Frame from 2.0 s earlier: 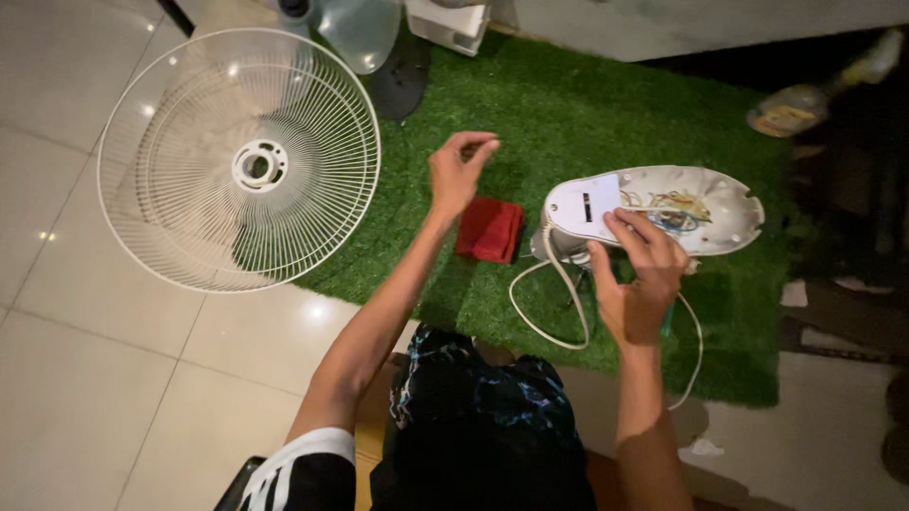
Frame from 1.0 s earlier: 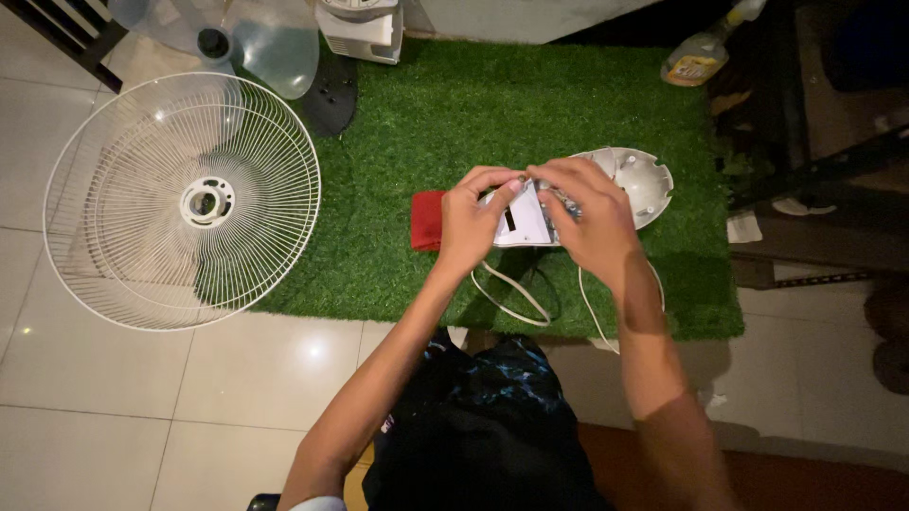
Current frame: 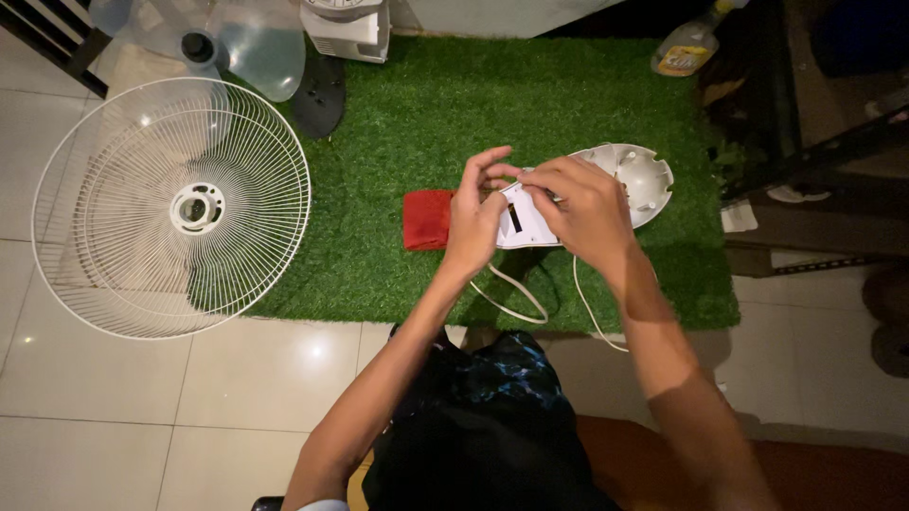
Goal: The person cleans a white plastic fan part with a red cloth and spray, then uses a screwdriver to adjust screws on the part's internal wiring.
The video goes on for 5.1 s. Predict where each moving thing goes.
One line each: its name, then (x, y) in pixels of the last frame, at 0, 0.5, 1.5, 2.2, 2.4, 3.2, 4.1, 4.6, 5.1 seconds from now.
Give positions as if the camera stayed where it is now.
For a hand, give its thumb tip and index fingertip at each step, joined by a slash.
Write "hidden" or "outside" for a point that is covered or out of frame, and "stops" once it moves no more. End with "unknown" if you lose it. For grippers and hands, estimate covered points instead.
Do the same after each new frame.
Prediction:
green-handled screwdriver: hidden hidden (610, 255) (610, 255) (610, 255) (610, 255) (610, 255) (607, 240) (711, 208)
left hand: (499, 198)/(505, 152) (466, 164)/(507, 147) (468, 162)/(510, 149) (510, 181)/(526, 160) (509, 179)/(523, 162) (521, 190)/(519, 167) (521, 176)/(514, 171) (531, 177)/(525, 171) (527, 181)/(521, 175)
right hand: (528, 189)/(523, 176) (532, 201)/(524, 185) (533, 194)/(526, 186) (535, 177)/(534, 176) (543, 177)/(536, 178) (533, 179)/(539, 176) (706, 186)/(693, 199) (592, 259)/(615, 250) (725, 247)/(720, 242)

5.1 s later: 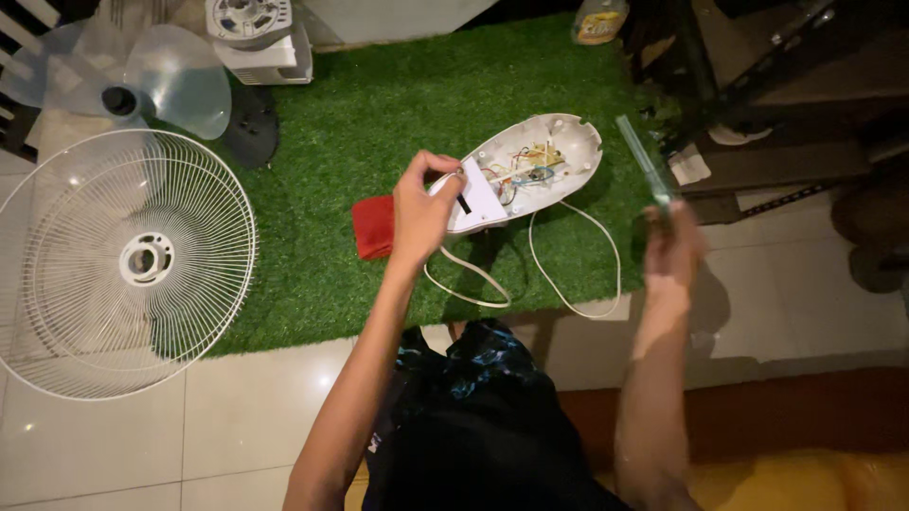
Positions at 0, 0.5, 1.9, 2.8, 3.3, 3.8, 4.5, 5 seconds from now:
green-handled screwdriver: (649, 170) (655, 135) (523, 136) (513, 132) (507, 134) (497, 131) (486, 134) (489, 125)
left hand: (459, 177)/(453, 173) (458, 187)/(451, 180) (460, 187)/(454, 181) (462, 187)/(454, 182) (461, 187)/(455, 183) (457, 187)/(456, 181) (439, 185)/(456, 170) (438, 181)/(464, 169)
right hand: (673, 205)/(669, 202) (704, 140)/(714, 103) (538, 119)/(560, 100) (532, 116)/(553, 98) (507, 120)/(539, 88) (510, 121)/(522, 69) (504, 139)/(512, 97) (518, 113)/(513, 66)

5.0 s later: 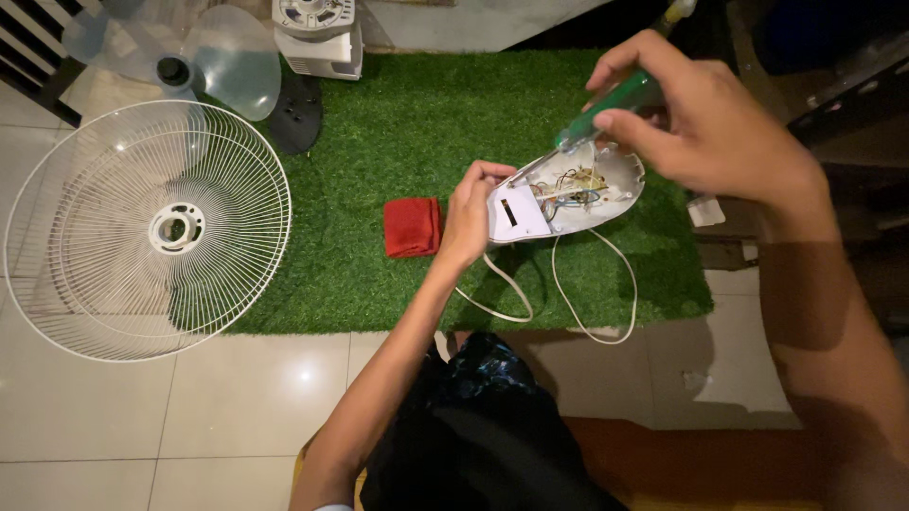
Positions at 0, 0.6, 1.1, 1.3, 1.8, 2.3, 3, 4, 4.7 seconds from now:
green-handled screwdriver: (585, 126) (603, 130) (602, 128) (599, 120) (595, 124) (585, 124) (604, 131) (601, 132) (593, 130)
left hand: (486, 180)/(509, 173) (472, 157)/(519, 173) (478, 153)/(521, 170) (478, 152)/(519, 168) (478, 150)/(519, 167) (486, 153)/(520, 170) stops
right hand: (598, 122)/(600, 77) (609, 128)/(617, 76) (621, 129)/(624, 78) (606, 113)/(626, 57) (612, 115)/(640, 79) (593, 111)/(615, 71) (627, 121)/(640, 94) (612, 123)/(641, 87) (596, 125)/(624, 75)

